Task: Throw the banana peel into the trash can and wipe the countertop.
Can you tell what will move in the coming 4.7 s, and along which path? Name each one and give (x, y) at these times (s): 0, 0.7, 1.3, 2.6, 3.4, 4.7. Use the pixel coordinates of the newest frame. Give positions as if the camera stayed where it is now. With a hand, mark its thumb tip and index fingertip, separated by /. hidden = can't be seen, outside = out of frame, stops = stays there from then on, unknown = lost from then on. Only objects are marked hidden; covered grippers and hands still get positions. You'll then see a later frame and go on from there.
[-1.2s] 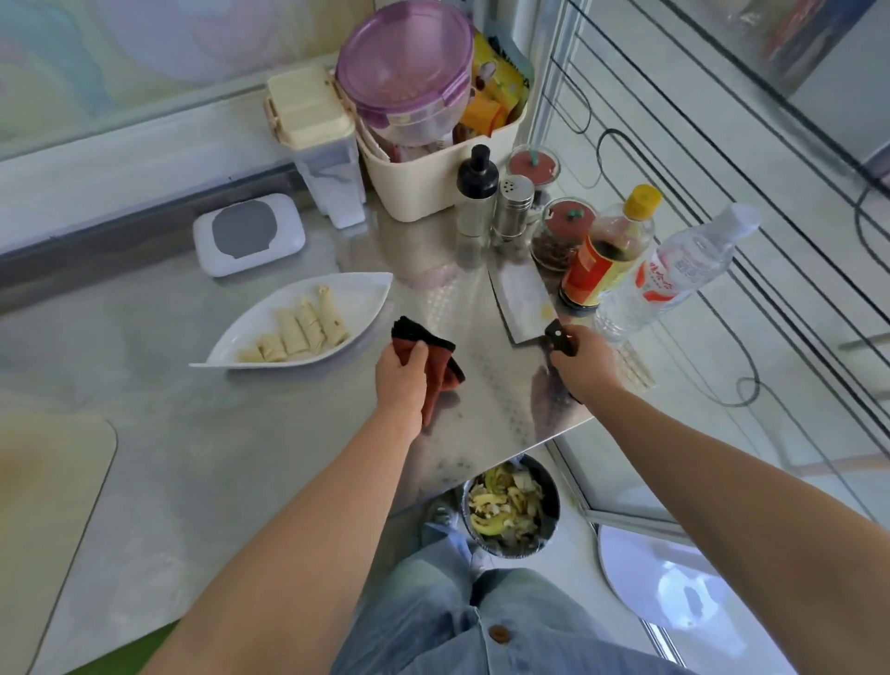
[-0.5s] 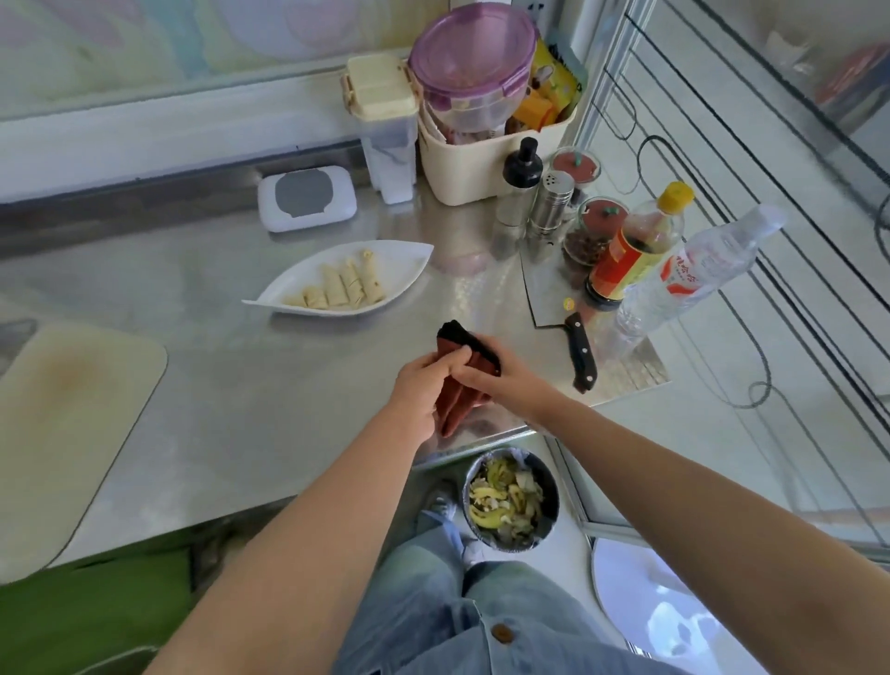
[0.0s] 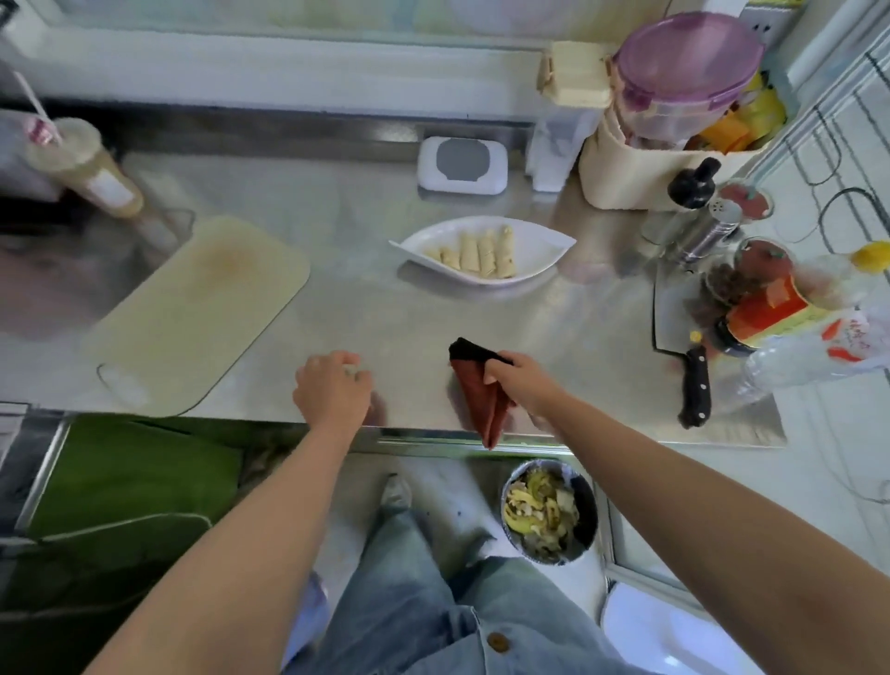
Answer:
red-brown cloth with black trim: (481, 387) (319, 311) (361, 370) (546, 344) (517, 211) (462, 148)
cream plastic cutting board: (195, 317) (229, 327) (317, 353) (492, 381) stops
left hand: (354, 367)/(353, 357) (284, 347)/(269, 321) (319, 421)/(311, 376) (529, 360)/(528, 354) (490, 197)/(488, 205) (444, 153)/(433, 139)
right hand: (490, 379)/(485, 376) (325, 308)/(323, 304) (367, 356)/(381, 351) (553, 339)/(549, 333) (533, 206)/(538, 192) (485, 158)/(484, 149)

